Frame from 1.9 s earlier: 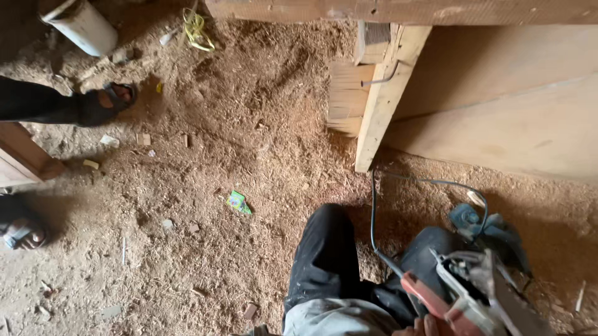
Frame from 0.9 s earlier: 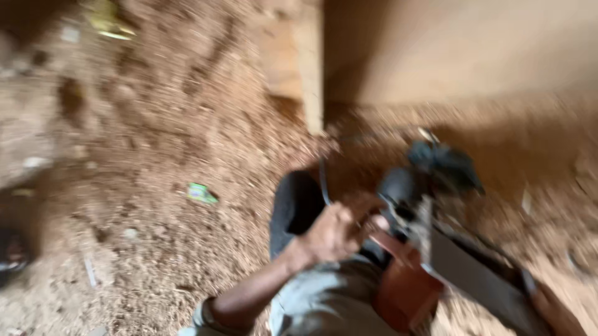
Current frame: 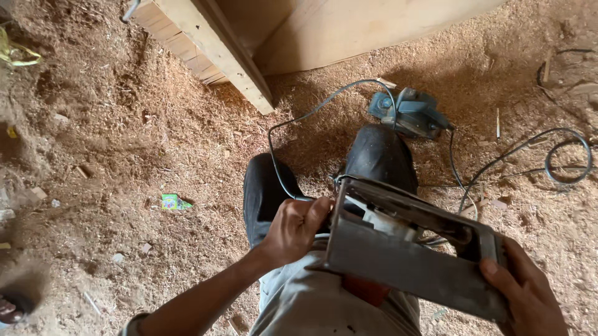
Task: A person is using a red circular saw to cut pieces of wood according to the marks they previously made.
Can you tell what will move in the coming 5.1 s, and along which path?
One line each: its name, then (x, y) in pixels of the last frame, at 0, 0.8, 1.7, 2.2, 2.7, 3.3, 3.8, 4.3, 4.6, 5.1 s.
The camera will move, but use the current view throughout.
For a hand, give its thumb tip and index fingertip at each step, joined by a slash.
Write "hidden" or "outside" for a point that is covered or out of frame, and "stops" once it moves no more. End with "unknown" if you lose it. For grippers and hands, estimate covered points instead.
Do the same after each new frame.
red circular saw: (406, 250) (416, 232) (395, 223) (399, 236) (398, 242) (440, 267) (430, 267) (441, 261) (439, 264) (448, 281)
left hand: (326, 206)/(302, 233) (339, 212)/(329, 230) (353, 201)/(342, 227) (331, 230)/(313, 229) (334, 216)/(334, 221) (359, 243)/(362, 217) (343, 212)/(328, 238) (338, 214)/(331, 226) (378, 205)/(370, 170) (368, 200)/(368, 204)
right hand: (483, 263)/(475, 241) (509, 232)/(498, 215) unknown

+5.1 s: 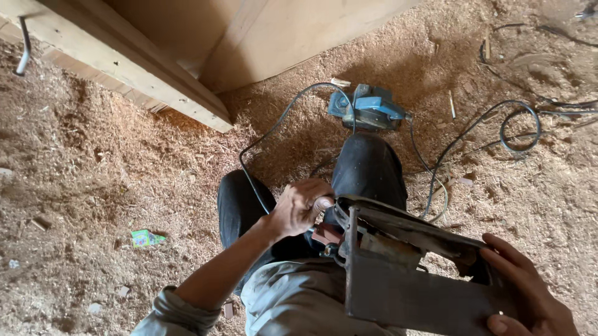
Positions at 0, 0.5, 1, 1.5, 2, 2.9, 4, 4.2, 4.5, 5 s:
red circular saw: (419, 271) (391, 266) (403, 267) (407, 274) (412, 278) (404, 275) (396, 268) (397, 265) (396, 265) (394, 256)
left hand: (329, 204)/(334, 207) (324, 190)/(333, 209) (317, 213)/(325, 201) (327, 215)/(347, 190) (354, 234)/(356, 201) (359, 252)/(361, 206) (350, 214)/(354, 207) (345, 215)/(349, 196) (322, 227)/(325, 235) (313, 234)/(321, 225)
right hand: (494, 322)/(486, 256) (425, 315)/(437, 274) (401, 306)/(411, 278) (403, 323)/(414, 287) (521, 267)/(481, 251) (501, 278)/(500, 254) (481, 275)/(481, 254) (480, 272)/(481, 249) (480, 271)/(485, 246) (493, 291)/(502, 263)

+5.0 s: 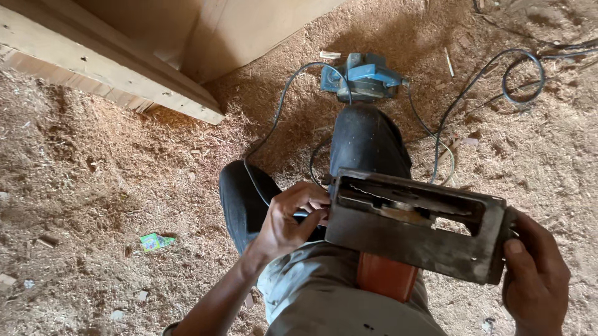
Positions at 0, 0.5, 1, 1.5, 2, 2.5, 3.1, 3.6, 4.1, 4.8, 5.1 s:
red circular saw: (407, 229) (404, 230) (406, 228) (412, 232) (425, 224) (416, 227) (410, 224) (409, 223) (410, 221) (422, 210) (417, 211)
left hand: (321, 217)/(329, 207) (354, 261)/(353, 177) (354, 254)/(360, 171) (363, 275)/(384, 161) (375, 255)/(388, 157) (373, 253)/(389, 159) (372, 251)/(388, 157) (374, 253)/(389, 157) (374, 250)/(387, 158) (411, 217)/(401, 144) (337, 188)/(334, 185)
right hand: (513, 251)/(519, 221) (447, 292)/(489, 226) (449, 299)/(489, 231) (467, 312)/(494, 232) (514, 284)/(523, 248) (498, 274)/(495, 247) (489, 266)/(485, 246) (483, 265)/(486, 240) (493, 256)/(474, 251) (505, 216)/(497, 199) (508, 213)/(499, 196)

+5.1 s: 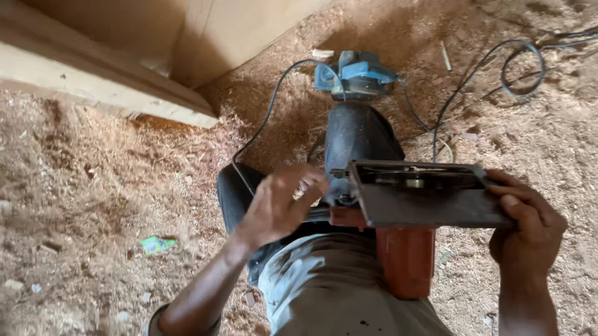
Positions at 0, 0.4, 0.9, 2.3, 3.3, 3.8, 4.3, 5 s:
red circular saw: (413, 207) (406, 201) (401, 193) (388, 183) (385, 179) (377, 169) (371, 160) (371, 188)
left hand: (328, 189)/(325, 185) (337, 201)/(331, 224) (327, 205)/(320, 211) (326, 206)/(326, 219) (338, 210)/(337, 230) (328, 205)/(334, 225) (339, 213)/(332, 210) (351, 236)/(350, 233)
right hand: (505, 208)/(496, 190) (497, 195)/(487, 175) (483, 176)/(472, 160) (458, 148)/(449, 141) (448, 132)/(440, 131) (437, 116)/(428, 117) (427, 101)/(413, 103) (407, 167)/(408, 178)

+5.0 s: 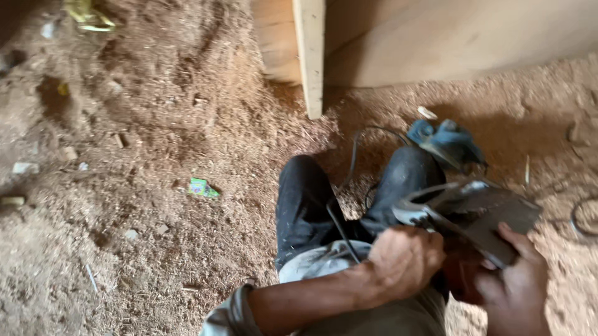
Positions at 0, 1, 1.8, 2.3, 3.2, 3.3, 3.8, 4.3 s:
red circular saw: (467, 229) (453, 221) (457, 216) (464, 213) (462, 208) (465, 205) (455, 202) (449, 204)
left hand: (439, 257)/(433, 257) (414, 201)/(404, 228) (431, 215)/(438, 194) (437, 225)/(440, 202) (417, 232)/(410, 235) (415, 229)/(407, 233) (409, 229)/(400, 235) (402, 227)/(397, 231)
right hand: (503, 228)/(499, 239) (473, 226)/(470, 224) (493, 220)/(492, 223) (500, 226)/(486, 224) (520, 203)/(518, 207) (521, 201)/(518, 205) (420, 236)/(412, 233) (407, 232)/(406, 231)

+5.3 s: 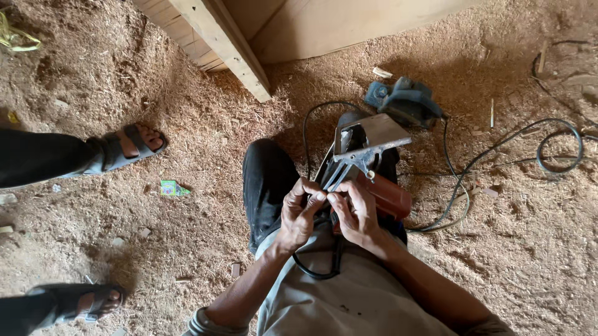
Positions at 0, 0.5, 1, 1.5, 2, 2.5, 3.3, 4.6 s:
red circular saw: (366, 166) (358, 166) (337, 162) (339, 162) (351, 163) (361, 163) (385, 170) (382, 169)
left hand: (324, 198)/(323, 203) (320, 204)/(318, 207) (304, 207)/(304, 213) (306, 207)/(306, 211) (316, 204)/(315, 208) (323, 202)/(323, 207) (343, 203)/(340, 209) (344, 212)/(325, 221)
right hand: (335, 201)/(336, 200) (329, 205)/(332, 204) (315, 207)/(322, 204) (317, 207)/(323, 204) (326, 203)/(332, 202) (334, 201)/(339, 202) (350, 204)/(357, 204) (351, 199)/(354, 201)

